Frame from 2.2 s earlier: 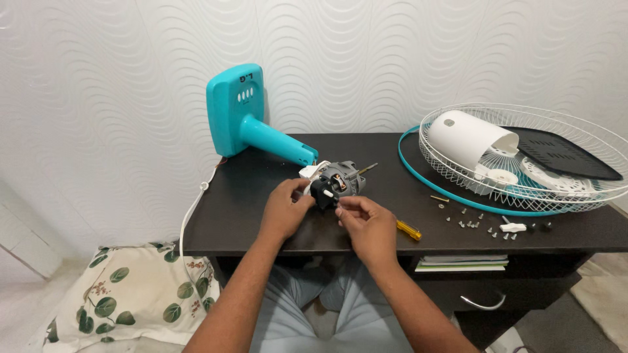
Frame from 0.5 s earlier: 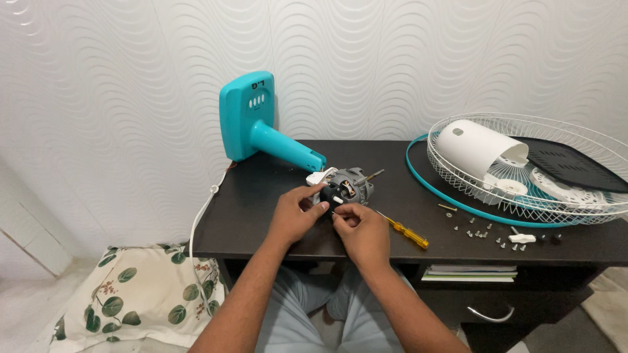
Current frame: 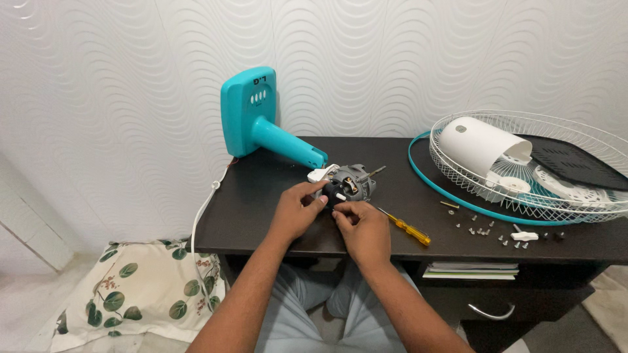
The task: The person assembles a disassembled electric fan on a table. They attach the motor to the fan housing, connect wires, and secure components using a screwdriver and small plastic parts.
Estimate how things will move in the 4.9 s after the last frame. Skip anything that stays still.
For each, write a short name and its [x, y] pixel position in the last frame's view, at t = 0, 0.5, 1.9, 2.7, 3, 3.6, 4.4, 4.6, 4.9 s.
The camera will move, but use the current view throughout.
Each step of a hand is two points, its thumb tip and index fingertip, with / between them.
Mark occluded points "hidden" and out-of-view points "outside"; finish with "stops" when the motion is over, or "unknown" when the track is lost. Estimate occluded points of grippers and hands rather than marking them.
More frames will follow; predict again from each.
yellow-handled screwdriver: [404, 227] [404, 227] [404, 227] [372, 228] [365, 229] [363, 227] stops
right hand: [334, 214]/[337, 208] [331, 212]/[341, 208] [338, 212]/[342, 211] [370, 232]/[374, 222] [360, 232]/[363, 220] [360, 229]/[364, 219] [360, 230]/[362, 220] [360, 231]/[362, 220] [359, 224]/[362, 219]

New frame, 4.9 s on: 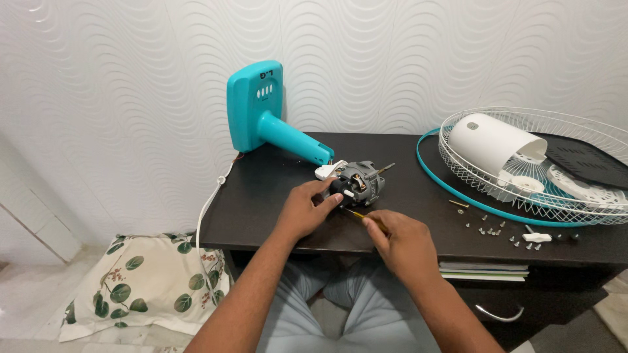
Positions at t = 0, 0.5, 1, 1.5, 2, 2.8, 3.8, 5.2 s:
yellow-handled screwdriver: [369, 221] [370, 217] [365, 219] [358, 216] [368, 223] [362, 218] [360, 213] [371, 195]
right hand: [367, 220]/[370, 216] [366, 215]/[372, 215] [367, 213]/[371, 229] [360, 227]/[364, 218] [366, 230]/[367, 216] [362, 221]/[365, 220] [360, 212]/[368, 223] [366, 198]/[366, 188]

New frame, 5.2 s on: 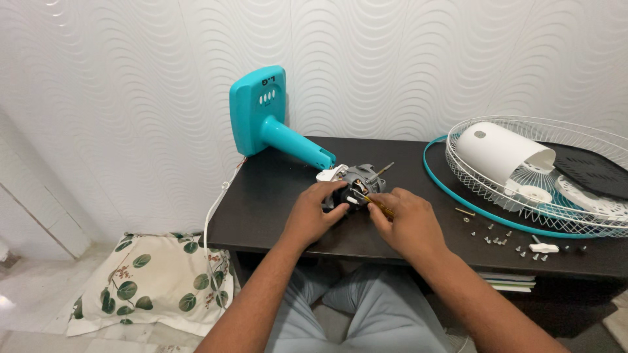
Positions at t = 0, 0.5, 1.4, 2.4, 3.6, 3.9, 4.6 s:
yellow-handled screwdriver: [377, 204] [376, 205] [366, 194] [368, 198] stops

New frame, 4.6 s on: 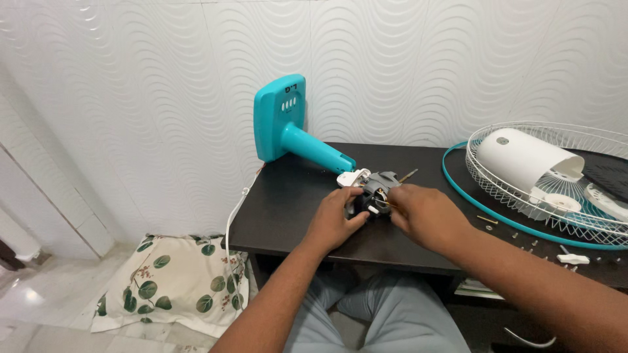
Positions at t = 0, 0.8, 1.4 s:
yellow-handled screwdriver: [390, 204] [392, 210] [405, 215]
right hand: [396, 216]/[395, 202] [401, 205]/[398, 211] [409, 214]/[403, 218]

